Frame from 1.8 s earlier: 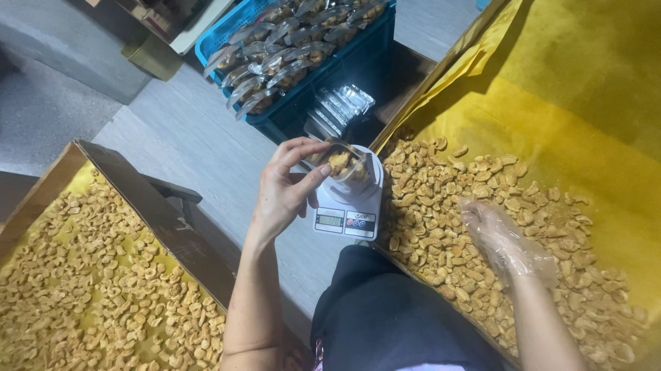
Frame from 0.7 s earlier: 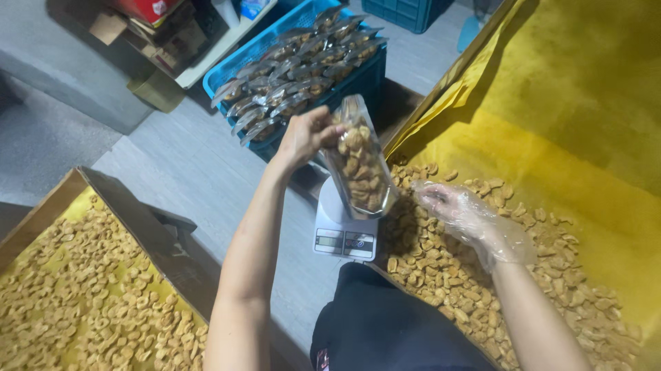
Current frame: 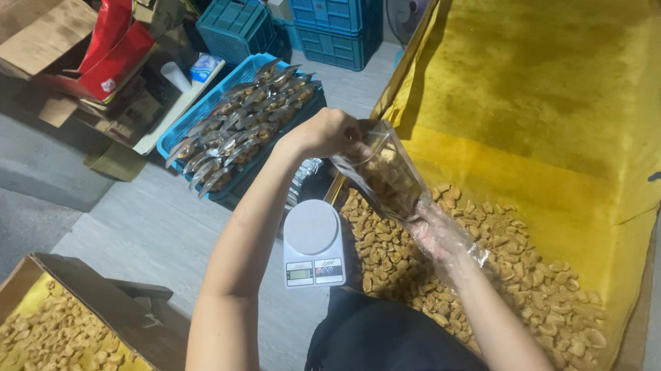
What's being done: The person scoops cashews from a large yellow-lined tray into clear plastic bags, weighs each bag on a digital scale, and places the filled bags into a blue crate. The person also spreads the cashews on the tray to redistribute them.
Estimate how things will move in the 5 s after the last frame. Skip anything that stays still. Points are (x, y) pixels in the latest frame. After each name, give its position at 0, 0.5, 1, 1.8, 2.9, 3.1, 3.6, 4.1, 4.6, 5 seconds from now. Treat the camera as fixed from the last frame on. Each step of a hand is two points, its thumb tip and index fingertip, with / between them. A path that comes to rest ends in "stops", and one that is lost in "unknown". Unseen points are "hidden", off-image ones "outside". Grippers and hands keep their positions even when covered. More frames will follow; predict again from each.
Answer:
clear plastic bag of cashews: (382, 171) (384, 176) (412, 181) (398, 268) (393, 279) (396, 275) (384, 280) (360, 225) (201, 105) (182, 128)
left hand: (361, 146)/(359, 140) (384, 146)/(391, 135) (394, 170)/(396, 145) (399, 227)/(408, 218) (405, 225)/(404, 217) (374, 233)/(365, 227) (355, 226)/(355, 215) (335, 197)/(345, 189) (194, 110)/(194, 89) (173, 130)/(172, 111)
right hand: (422, 210)/(416, 195) (413, 210)/(400, 197) (430, 222)/(415, 212) (410, 228)/(400, 205) (417, 222)/(408, 221) (421, 225)/(410, 222) (401, 224)/(396, 226) (363, 188)/(354, 182) (220, 89)/(207, 85) (192, 113)/(182, 110)

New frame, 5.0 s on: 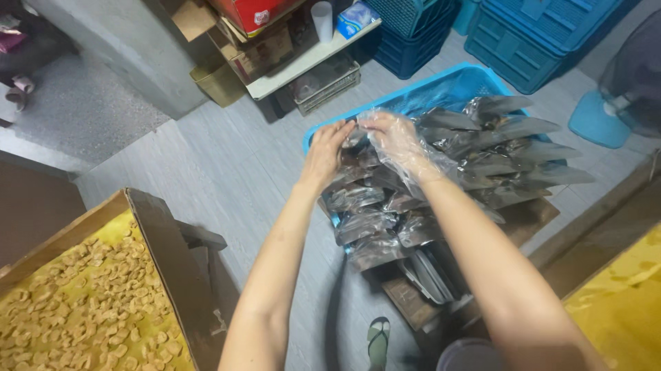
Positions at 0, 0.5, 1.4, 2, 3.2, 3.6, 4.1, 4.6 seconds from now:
clear silver-backed plastic pouch: hidden hidden (409, 273) (427, 306) outside outside outside outside
left hand: (339, 145)/(351, 122) (380, 195)/(372, 181) (415, 270)/(407, 271) (428, 291)/(424, 291) outside outside outside outside
right hand: (374, 132)/(363, 123) (430, 178)/(418, 161) (481, 295)/(472, 280) (500, 305)/(491, 287) outside outside outside outside

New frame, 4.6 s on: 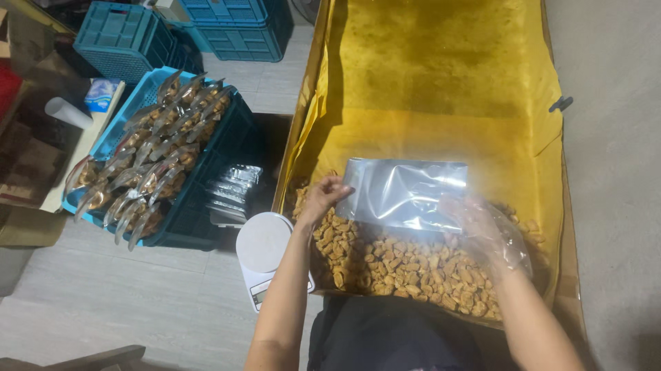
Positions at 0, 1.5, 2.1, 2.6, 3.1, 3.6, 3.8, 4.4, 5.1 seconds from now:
clear silver-backed plastic pouch: (403, 194) (358, 172) (294, 161) (331, 168) (355, 192) (412, 190) (415, 189) (344, 211) (345, 198)
handful of cashews: hidden hidden (320, 205) (370, 217) (399, 231) (435, 177) (420, 182) hidden hidden
left hand: (344, 188)/(344, 182) (339, 169)/(356, 156) (280, 175)/(287, 144) (313, 183)/(325, 153) (343, 206)/(352, 174) (420, 207)/(408, 174) (419, 206)/(406, 173) (336, 222)/(334, 197) (338, 212)/(337, 186)
right hand: (440, 200)/(437, 200) (364, 175)/(359, 159) (309, 236)/(300, 214) (368, 237)/(364, 216) (393, 237)/(390, 223) (458, 155)/(446, 149) (446, 156)/(439, 148) (370, 196)/(387, 164) (391, 230)/(388, 207)

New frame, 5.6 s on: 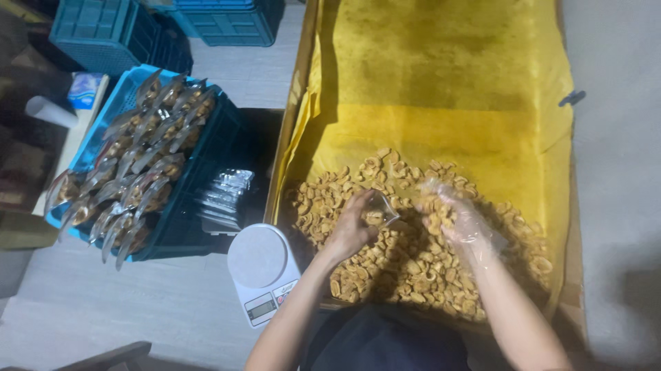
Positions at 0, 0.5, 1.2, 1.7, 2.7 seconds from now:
clear silver-backed plastic pouch: (379, 210) (426, 207) (405, 223) (373, 224) (426, 214)
handful of cashews: (438, 214) (449, 207) hidden hidden hidden
handful of cashews: hidden hidden hidden (442, 244) (459, 207)
left hand: (370, 234)/(371, 195) (432, 228)/(417, 185) (398, 227)/(402, 209) (361, 230)/(365, 205) (431, 230)/(425, 193)
right hand: (438, 194)/(427, 194) (463, 190)/(453, 183) (465, 212)/(470, 200) (425, 251)/(436, 226) (489, 191)/(478, 178)

